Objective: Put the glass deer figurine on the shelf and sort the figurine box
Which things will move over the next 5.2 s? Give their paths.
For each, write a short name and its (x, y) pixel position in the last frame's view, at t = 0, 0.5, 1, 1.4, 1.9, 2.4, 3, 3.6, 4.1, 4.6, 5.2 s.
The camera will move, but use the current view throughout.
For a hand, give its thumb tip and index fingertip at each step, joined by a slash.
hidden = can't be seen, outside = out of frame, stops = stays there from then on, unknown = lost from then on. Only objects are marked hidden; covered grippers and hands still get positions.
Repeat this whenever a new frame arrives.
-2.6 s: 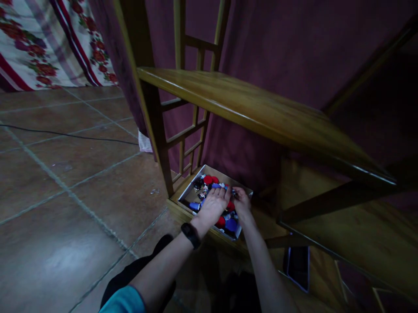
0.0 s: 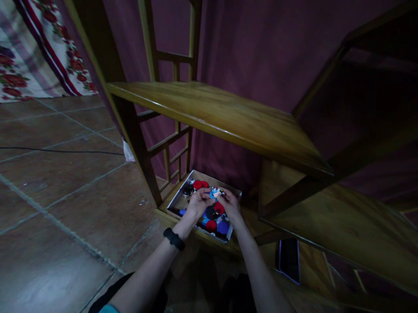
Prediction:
small blue and white figurine: (216, 193) (217, 191) (216, 193) (217, 192) (215, 194) (215, 195) (218, 193) (221, 196) (223, 198) (216, 196) (213, 196)
right hand: (218, 196)/(218, 188) (220, 195)/(218, 191) (219, 194)/(218, 192) (220, 194)/(219, 190) (220, 193)/(218, 192) (219, 194)/(217, 192) (220, 194)/(221, 190) (221, 199)/(222, 195) (223, 201)/(225, 199) (219, 199)/(220, 195) (217, 198)/(217, 195)

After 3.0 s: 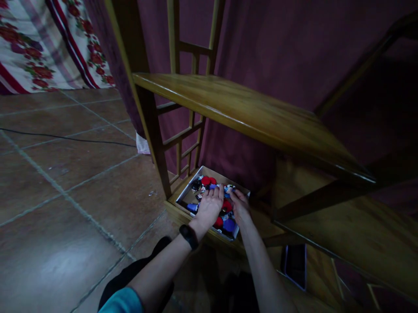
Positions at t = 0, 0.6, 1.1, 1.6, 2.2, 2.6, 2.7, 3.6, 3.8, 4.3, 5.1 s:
left hand: (220, 200)/(224, 186) (221, 203)/(227, 190) (223, 205)/(229, 193) (223, 199)/(223, 196) (220, 195)/(218, 193) stops
right hand: (230, 191)/(230, 188) (230, 196)/(231, 192) (232, 199)/(233, 196) (228, 196)/(229, 192) (226, 195)/(226, 192) (228, 197)/(228, 193) stops

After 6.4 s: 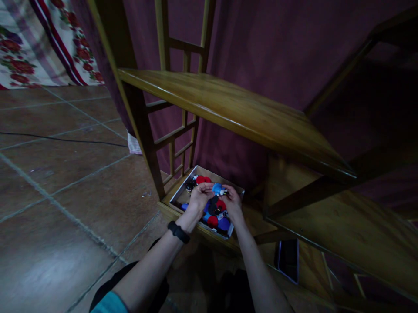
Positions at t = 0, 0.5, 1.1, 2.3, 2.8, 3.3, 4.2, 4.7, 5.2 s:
left hand: (218, 195)/(215, 187) (216, 191)/(217, 186) (218, 196)/(222, 185) (219, 203)/(224, 195) (221, 205)/(226, 197) (221, 206)/(224, 200) (216, 200)/(216, 192) (215, 194)/(213, 192) (214, 195)/(212, 193)
right hand: (220, 196)/(222, 187) (220, 193)/(222, 188) (223, 194)/(223, 190) (223, 199)/(223, 198) (223, 198)/(224, 199) (223, 198)/(225, 197) (218, 198)/(219, 193) stops

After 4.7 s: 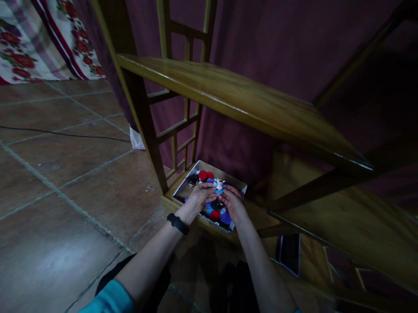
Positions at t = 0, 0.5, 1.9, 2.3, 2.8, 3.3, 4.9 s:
small blue and white figurine: (219, 186) (219, 187) (219, 195) (219, 197) (222, 193) (222, 192) hidden
left hand: (218, 188)/(215, 186) (216, 189)/(215, 187) (217, 196)/(215, 193) (216, 198)/(215, 196) (223, 198)/(220, 195) (223, 198)/(222, 189) (228, 208)/(233, 197)
right hand: (224, 190)/(225, 187) (223, 191)/(225, 189) (224, 199)/(225, 196) (222, 202)/(225, 199) (227, 198)/(229, 196) (229, 193)/(229, 190) unknown

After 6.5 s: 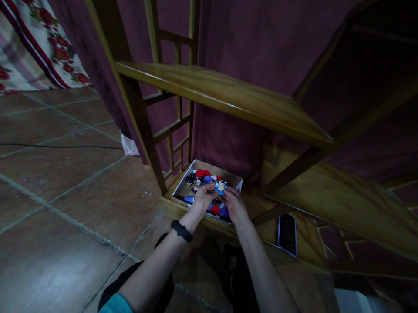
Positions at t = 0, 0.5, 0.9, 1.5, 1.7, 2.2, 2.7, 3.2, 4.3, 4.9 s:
left hand: (222, 194)/(222, 187) (216, 190)/(215, 188) (215, 191)/(214, 188) (216, 190)/(214, 184) (217, 192)/(214, 186) (216, 192)/(215, 190) (216, 195)/(213, 192) (217, 192)/(214, 187) stops

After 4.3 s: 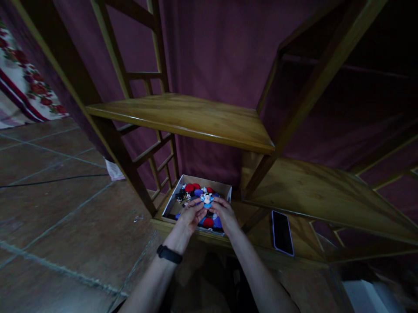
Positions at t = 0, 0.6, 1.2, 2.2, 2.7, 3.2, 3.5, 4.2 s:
small blue and white figurine: (208, 201) (208, 200) (208, 201) (207, 200) (209, 206) (211, 230) (212, 240) (215, 238)
left hand: (204, 205)/(202, 200) (204, 204)/(203, 201) (205, 204)/(204, 201) (204, 203)/(202, 201) (210, 212)/(205, 206) (214, 242)/(210, 230) (216, 253)/(212, 238) (222, 253)/(217, 239)
right hand: (213, 202)/(212, 199) (212, 201)/(211, 198) (213, 200)/(213, 198) (213, 201)/(214, 200) (214, 207)/(214, 205) (220, 240)/(217, 230) (222, 251)/(220, 238) (223, 248)/(224, 238)

